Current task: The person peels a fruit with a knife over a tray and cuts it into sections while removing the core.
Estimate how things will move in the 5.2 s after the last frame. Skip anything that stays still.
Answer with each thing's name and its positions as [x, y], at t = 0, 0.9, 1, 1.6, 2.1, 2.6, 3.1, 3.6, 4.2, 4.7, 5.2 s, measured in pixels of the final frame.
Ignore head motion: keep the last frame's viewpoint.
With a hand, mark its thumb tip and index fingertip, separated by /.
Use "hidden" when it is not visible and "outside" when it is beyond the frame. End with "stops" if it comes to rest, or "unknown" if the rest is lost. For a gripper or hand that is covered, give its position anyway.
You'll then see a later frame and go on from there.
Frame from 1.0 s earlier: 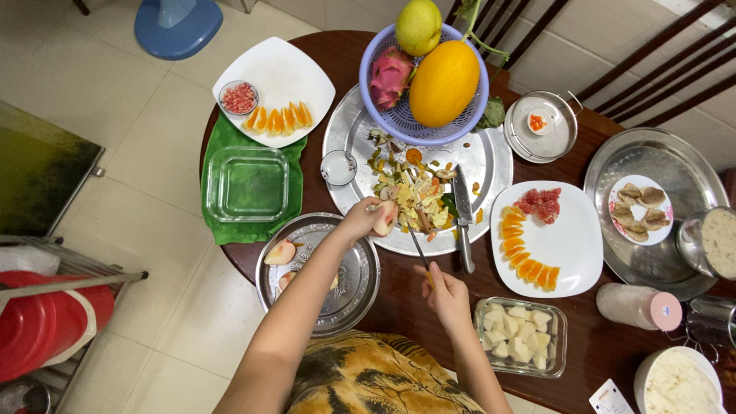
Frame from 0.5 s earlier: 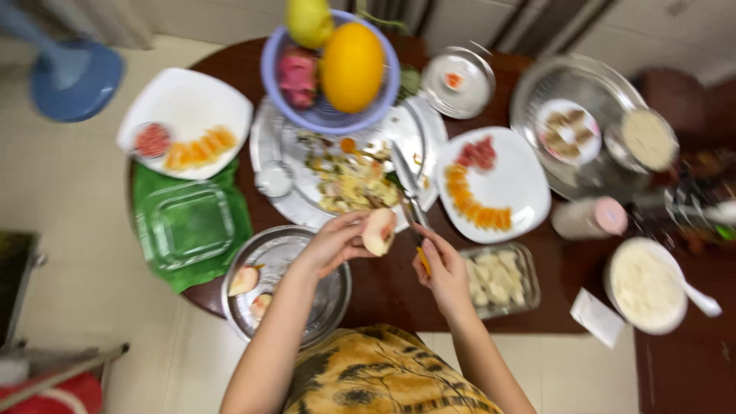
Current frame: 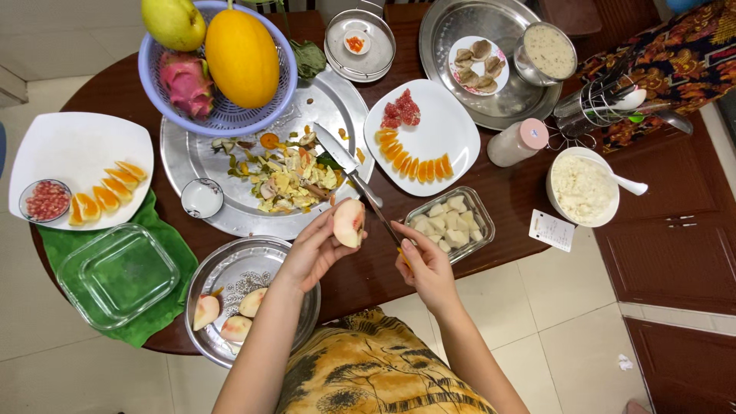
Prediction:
peach wedge: [348, 222] [270, 238] [263, 242] [245, 252] [242, 252] [264, 254] [263, 259] [261, 258] [269, 247] [268, 247] [269, 233]
small knife with orange handle: [390, 230] [277, 269] [270, 274] [257, 283] [257, 280] [255, 284] [259, 274] [256, 265] [264, 254] [270, 248] [280, 221]
left hand: [330, 217]/[349, 204] [241, 235]/[266, 222] [234, 241]/[255, 225] [217, 258]/[241, 232] [212, 267]/[234, 237] [234, 252]/[264, 238] [233, 263]/[255, 249] [234, 266]/[251, 252] [242, 250]/[259, 235] [242, 246]/[263, 234] [244, 235]/[257, 220]
right hand: [404, 243]/[393, 225] [298, 275]/[288, 237] [291, 281]/[278, 243] [278, 290]/[269, 251] [276, 288]/[266, 250] [274, 289]/[259, 252] [280, 281]/[266, 252] [278, 269]/[265, 244] [287, 256]/[272, 233] [292, 251]/[279, 230] [292, 226]/[279, 221]

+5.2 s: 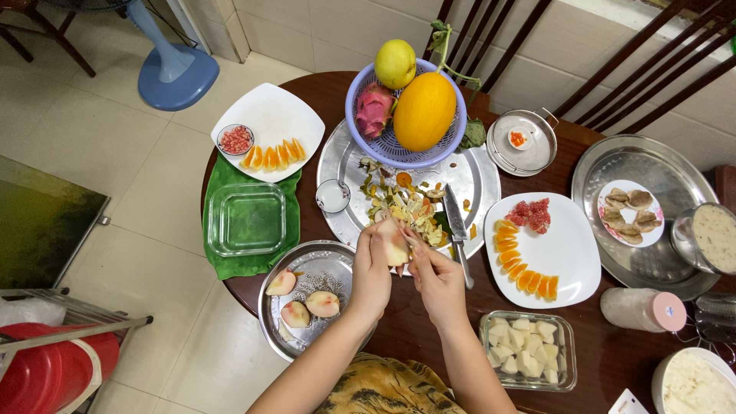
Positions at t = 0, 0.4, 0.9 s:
peach wedge: [393, 244] [393, 232] [382, 232]
small knife with orange handle: [407, 239] [425, 217] [426, 219]
left hand: [376, 235]/[389, 228] [376, 223]/[394, 217] [377, 232]/[379, 216]
right hand: [417, 249]/[405, 238] [440, 228]/[425, 235] [435, 222]/[421, 233]

